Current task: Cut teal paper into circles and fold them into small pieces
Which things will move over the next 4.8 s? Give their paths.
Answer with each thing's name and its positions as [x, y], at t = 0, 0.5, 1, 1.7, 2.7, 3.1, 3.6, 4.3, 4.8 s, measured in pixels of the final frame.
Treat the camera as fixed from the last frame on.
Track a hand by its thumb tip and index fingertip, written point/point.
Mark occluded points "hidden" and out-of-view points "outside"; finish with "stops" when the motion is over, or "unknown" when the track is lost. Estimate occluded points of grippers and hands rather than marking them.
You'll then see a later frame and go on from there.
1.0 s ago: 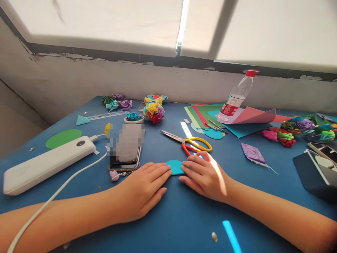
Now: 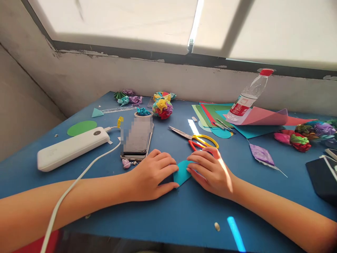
teal paper circle: [182, 172] [181, 171] [182, 162] [181, 166] [183, 162] stops
left hand: [178, 183]/[178, 171] [178, 181]/[176, 173] [170, 172]/[180, 176] [171, 178]/[173, 182] [169, 182]/[181, 176] [171, 184]/[181, 176] [171, 184]/[182, 176] stops
right hand: [191, 169]/[188, 168] [189, 169]/[185, 163] [192, 173]/[184, 172] [187, 183]/[185, 182] [185, 183]/[184, 176] [187, 177]/[183, 174] stops

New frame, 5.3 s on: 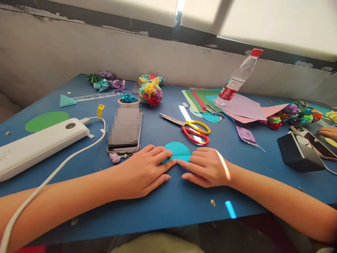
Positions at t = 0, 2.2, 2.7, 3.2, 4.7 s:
left hand: [168, 176]/[178, 164] [166, 169]/[162, 166] [166, 167]/[163, 165] [165, 167]/[165, 164] [177, 156]/[180, 147]

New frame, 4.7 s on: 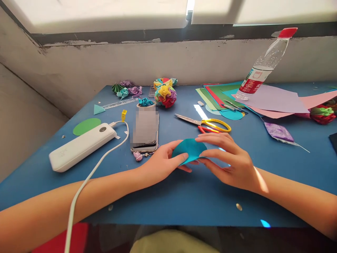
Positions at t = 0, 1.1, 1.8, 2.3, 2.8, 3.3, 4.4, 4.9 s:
teal paper circle: [189, 150] [191, 155] [193, 157] [195, 157] [194, 148] [197, 154] [190, 151] [191, 149]
left hand: [196, 154]/[199, 146] [196, 158]/[202, 155] [193, 159]/[196, 167] [188, 162]/[192, 166] [183, 154]/[189, 143] [188, 154]/[191, 145] [193, 156]/[196, 147] [194, 157]/[196, 151]
right hand: [202, 159]/[200, 158] [200, 154]/[201, 152] [199, 158]/[201, 160] [198, 166]/[200, 171] [207, 150]/[210, 167] [203, 150]/[200, 152] [203, 153]/[198, 153] [197, 151]/[197, 142]

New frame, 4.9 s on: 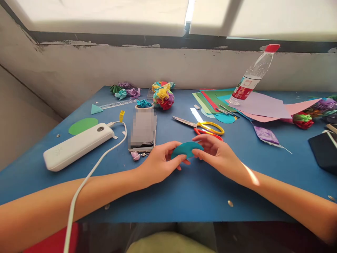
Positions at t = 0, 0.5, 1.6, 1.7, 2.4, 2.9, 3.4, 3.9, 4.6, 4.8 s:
teal paper circle: [187, 150] [187, 150] [186, 151] [188, 152] [188, 152] [180, 146] [189, 151] [190, 149] [191, 154] [191, 152]
left hand: [190, 157]/[192, 151] [191, 157]/[190, 150] [193, 162]/[191, 167] [194, 163]/[191, 167] [185, 143]/[193, 150] [186, 149]/[185, 146] [184, 149]/[184, 142] [186, 149]/[192, 140] [191, 153]/[188, 159] [187, 155]/[187, 157]
right hand: [192, 151]/[193, 143] [193, 150]/[194, 151] [192, 154]/[195, 155] [191, 157]/[193, 158] [202, 146]/[197, 150] [191, 151]/[190, 130] [193, 158]/[182, 153] [198, 147]/[187, 142] [208, 158]/[200, 163] [202, 151]/[198, 143]

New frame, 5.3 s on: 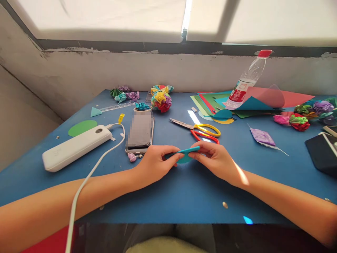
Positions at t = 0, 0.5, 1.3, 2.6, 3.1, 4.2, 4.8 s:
teal paper circle: [185, 155] [187, 158] [189, 161] [186, 162] [189, 168] [193, 173] [190, 166]
left hand: [183, 155]/[185, 157] [183, 156]/[186, 160] [184, 159]/[187, 152] [174, 145]/[182, 152] [183, 160]/[178, 169] [187, 166]/[185, 175] [190, 171]/[199, 171]
right hand: [190, 154]/[189, 154] [188, 156]/[187, 155] [193, 147]/[191, 154] [204, 155]/[189, 155] [203, 163]/[189, 156] [196, 172]/[186, 165] [197, 163]/[188, 158]

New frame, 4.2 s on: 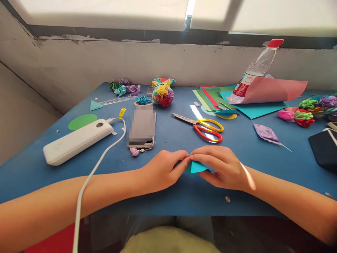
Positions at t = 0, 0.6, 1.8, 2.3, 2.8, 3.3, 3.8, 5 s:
teal paper circle: [196, 167] [194, 161] [188, 153] [186, 155] [184, 145] [182, 145] [184, 151] [183, 151]
left hand: [190, 161]/[188, 169] [194, 165]/[203, 165] [181, 155]/[186, 160] [180, 156]/[185, 161] [173, 148]/[181, 146] [173, 141]/[177, 144] [177, 145]/[178, 151] [177, 143]/[180, 149]
right hand: [200, 166]/[190, 160] [201, 157]/[191, 152] unknown

